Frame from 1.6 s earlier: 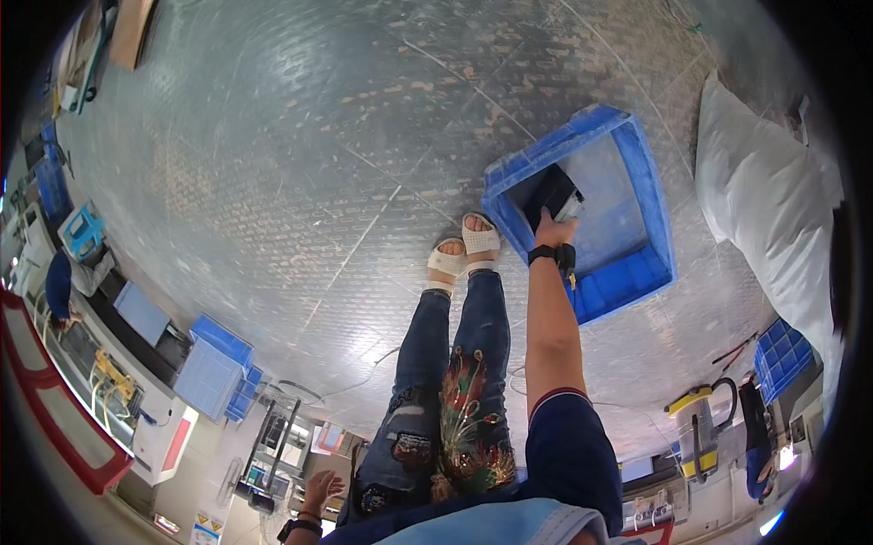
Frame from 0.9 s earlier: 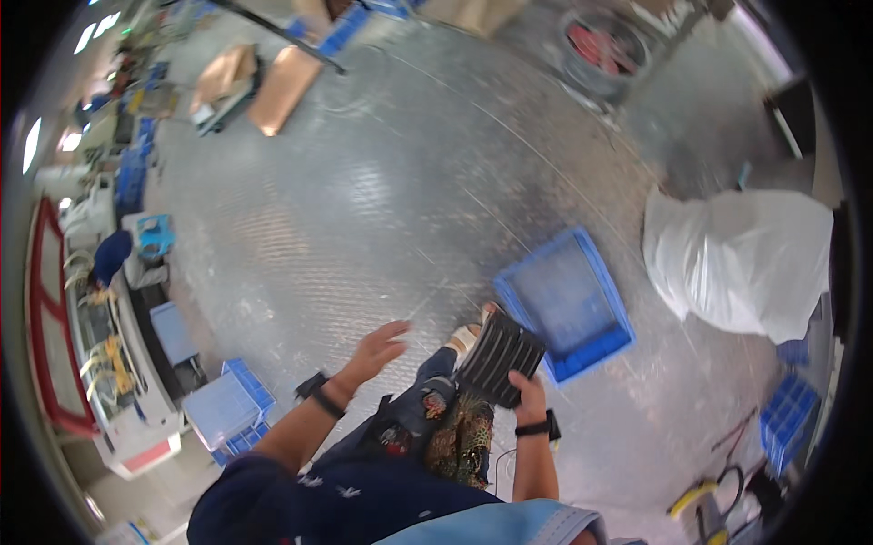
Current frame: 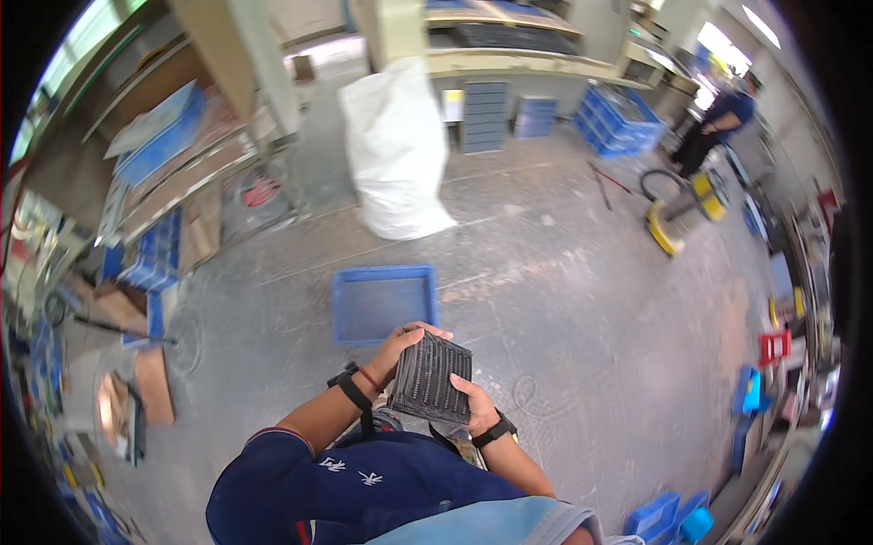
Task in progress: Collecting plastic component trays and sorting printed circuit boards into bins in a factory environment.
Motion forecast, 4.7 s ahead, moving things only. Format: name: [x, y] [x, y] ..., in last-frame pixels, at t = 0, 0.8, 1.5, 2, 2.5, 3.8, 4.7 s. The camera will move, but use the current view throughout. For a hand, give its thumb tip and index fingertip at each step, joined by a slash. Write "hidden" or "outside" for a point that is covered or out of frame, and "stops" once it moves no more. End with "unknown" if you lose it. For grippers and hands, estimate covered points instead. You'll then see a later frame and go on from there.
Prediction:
stack of black circuit boards: [432, 377] [660, 437] [682, 431] [728, 484] outside hidden hidden
left hand: [424, 332]/[439, 337] [668, 410]/[661, 429] [681, 440]/[682, 445] [714, 504]/[720, 503] outside unknown
right hand: [454, 376]/[437, 374] [672, 448]/[673, 439] [439, 482]/[440, 476] [435, 254]/[441, 252] [338, 424]/[346, 419] [132, 521]/[133, 522] unknown

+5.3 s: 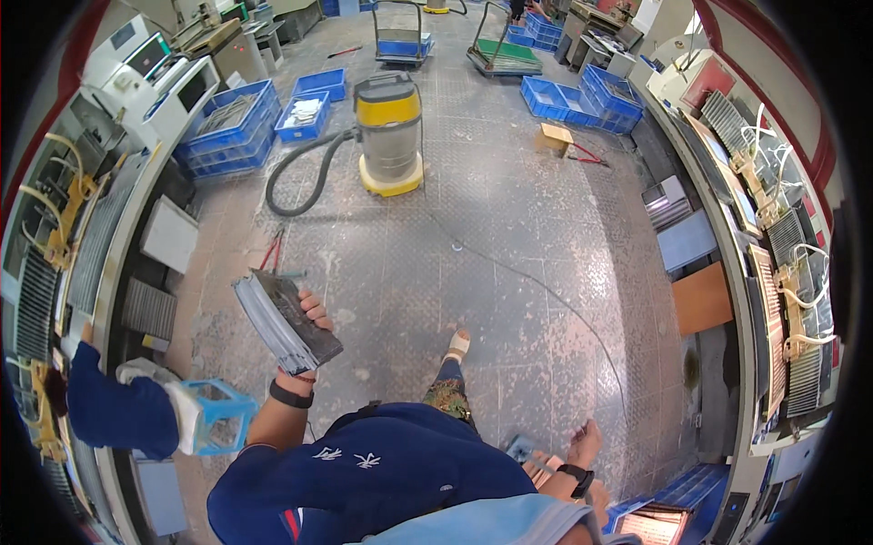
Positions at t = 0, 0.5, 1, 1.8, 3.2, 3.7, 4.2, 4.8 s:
stack of black circuit boards: [285, 322] [393, 166] [452, 73] [449, 36] [362, 12] [324, 1] outside outside
left hand: [290, 303]/[298, 297] [396, 157]/[401, 152] [454, 71]/[459, 67] [445, 35]/[447, 33] [354, 14]/[354, 11] [320, 3]/[321, 1] outside outside
right hand: [593, 419]/[588, 420] [608, 225]/[604, 229] [604, 162]/[601, 165] [540, 57]/[540, 59] [387, 6]/[389, 4] [378, 5]/[381, 5] [376, 2]/[378, 3] outside

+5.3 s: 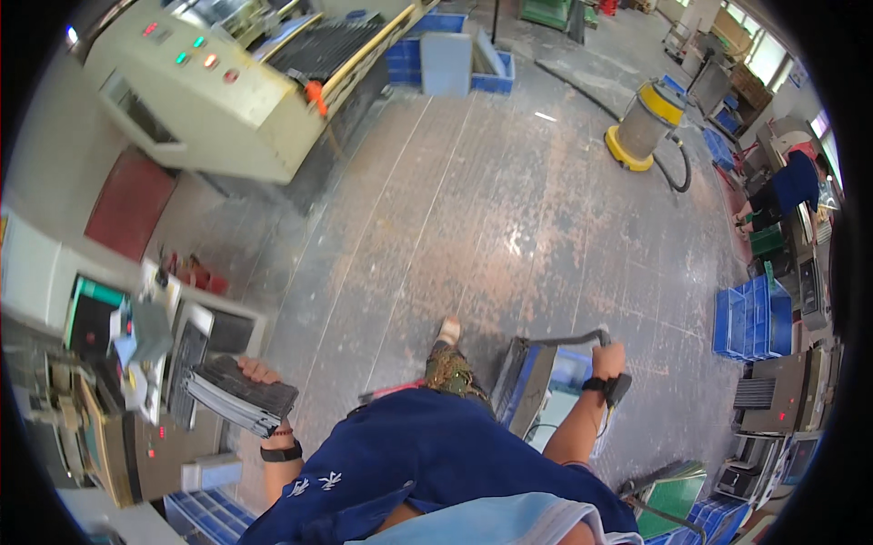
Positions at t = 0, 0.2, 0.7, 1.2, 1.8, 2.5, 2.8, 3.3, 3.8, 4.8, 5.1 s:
stack of black circuit boards: [241, 395] [267, 286] [419, 77] [601, 45] [678, 78] [737, 119] [755, 145] [783, 178] [809, 245] [805, 301] [805, 299]
platform cart with blue crate: [548, 395] [575, 348] [631, 303] [650, 297] [673, 308] [697, 297] [703, 310] [700, 307] [705, 281] [691, 250] [689, 250]
left hand: [235, 372]/[239, 367] [269, 265]/[276, 257] [429, 70]/[435, 68] [606, 45]/[611, 47] [680, 80]/[685, 82] [739, 121]/[742, 123] [756, 147]/[759, 149] [785, 185]/[786, 186] [809, 255]/[809, 254] [801, 310]/[802, 310] [800, 309]/[801, 310]
right hand: [599, 350]/[606, 352] [617, 313]/[624, 320] [632, 314]/[631, 328] [634, 293]/[630, 308] [671, 280]/[666, 288] [718, 275]/[718, 276] [734, 303]/[734, 305] [730, 272]/[728, 276] [739, 216]/[737, 217] [743, 184]/[738, 184] [745, 182]/[740, 179]

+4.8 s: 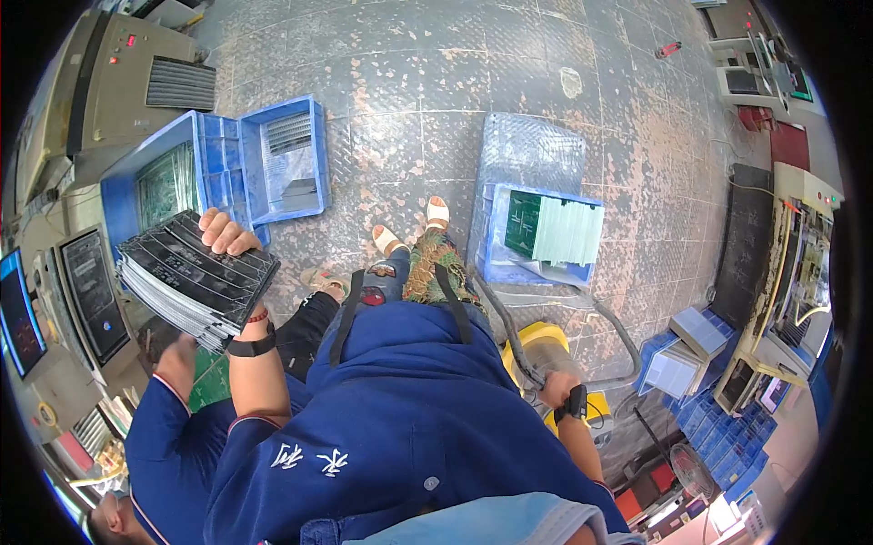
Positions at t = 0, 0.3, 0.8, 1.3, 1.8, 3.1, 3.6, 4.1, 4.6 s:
stack of black circuit boards: [195, 278] [214, 287] [210, 307] [169, 245] outside [556, 254] [565, 168] [538, 127] [550, 217]
white paper sheet: hidden hidden hidden [548, 288] [548, 288] [542, 309] [586, 282] [555, 215] [555, 244]
left hand: [200, 229]/[201, 231] [204, 231]/[205, 230] [193, 248]/[194, 249] [188, 198]/[189, 204] [515, 52]/[520, 63] [613, 293]/[592, 281] [583, 233]/[567, 231] [577, 166]/[555, 162] [594, 252]/[582, 236]
right hand: [545, 391]/[549, 382] [546, 395]/[550, 392] [534, 370]/[541, 361] [537, 298]/[536, 313] [521, 319]/[508, 321] [519, 327]/[545, 330] [571, 330]/[578, 336] [570, 319]/[574, 312] [562, 291]/[555, 282]

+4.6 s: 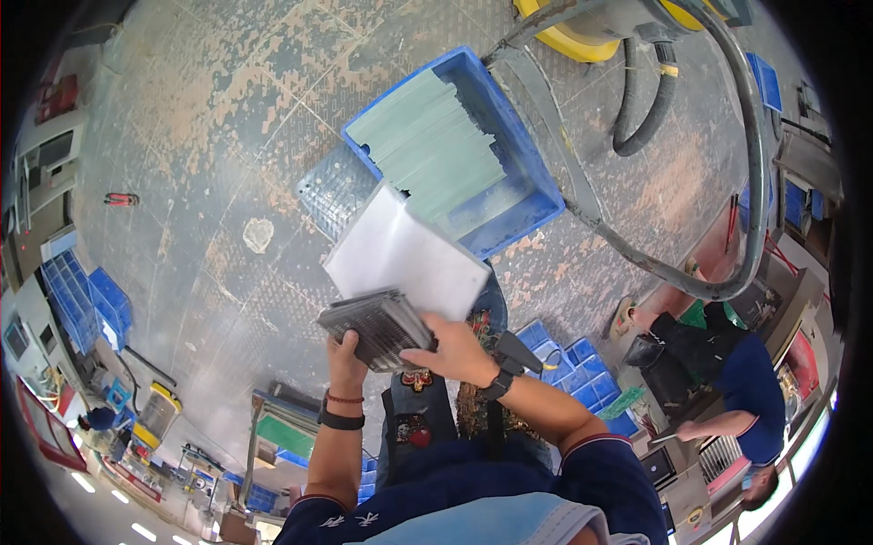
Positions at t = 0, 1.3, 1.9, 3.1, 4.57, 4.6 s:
stack of black circuit boards: [378, 328] [497, 136] stops
white paper sheet: [402, 259] [343, 303] [358, 257] [556, 353] [542, 364] [542, 363]
left hand: [347, 331]/[357, 308] [321, 356]/[323, 346] [316, 332]/[317, 318] [528, 387]/[533, 380] [517, 387]/[521, 381] [516, 386]/[520, 381]
right hand: [408, 353]/[418, 312] [521, 163]/[535, 149] [495, 353]/[491, 355] [436, 416]/[433, 416] [444, 399]/[439, 397] [443, 399]/[439, 396]

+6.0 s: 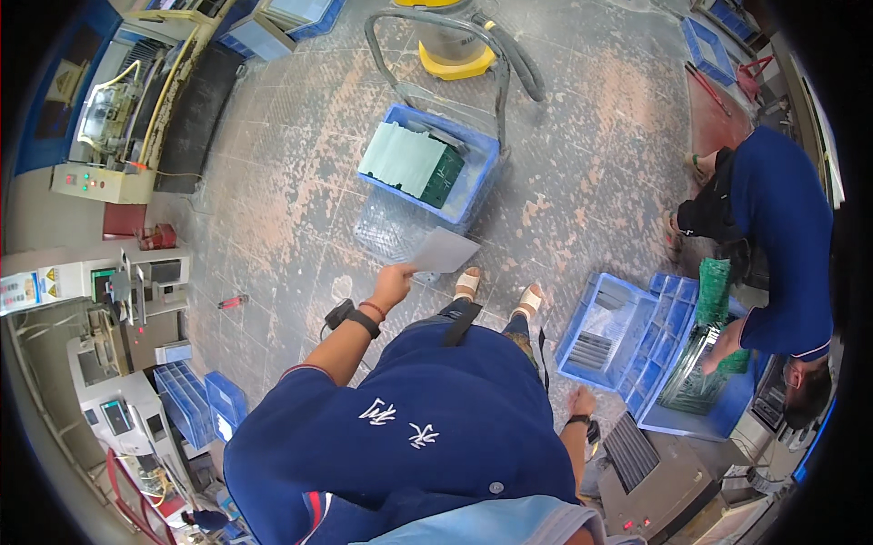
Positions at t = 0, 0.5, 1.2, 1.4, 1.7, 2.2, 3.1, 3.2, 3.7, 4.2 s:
white paper sheet: [442, 252] [432, 252] [475, 238] [467, 242] [449, 257] [450, 237] [380, 429] [400, 432] [371, 438] [351, 442]
left hand: [408, 275]/[417, 269] [395, 283]/[403, 275] [436, 258]/[444, 254] [432, 264]/[438, 259] [412, 276]/[420, 271] [412, 253]/[420, 249] [424, 367]/[421, 365] [462, 305]/[459, 303] [492, 282]/[489, 282] [362, 428]/[359, 426]
right hand: [580, 387]/[578, 389] [577, 364]/[574, 364] [569, 391]/[566, 390] [569, 393]/[565, 394] [567, 387]/[563, 390] [543, 399]/[539, 400] [591, 364]/[601, 354] [582, 351]/[592, 340] [594, 349]/[595, 342] [601, 378]/[604, 376]

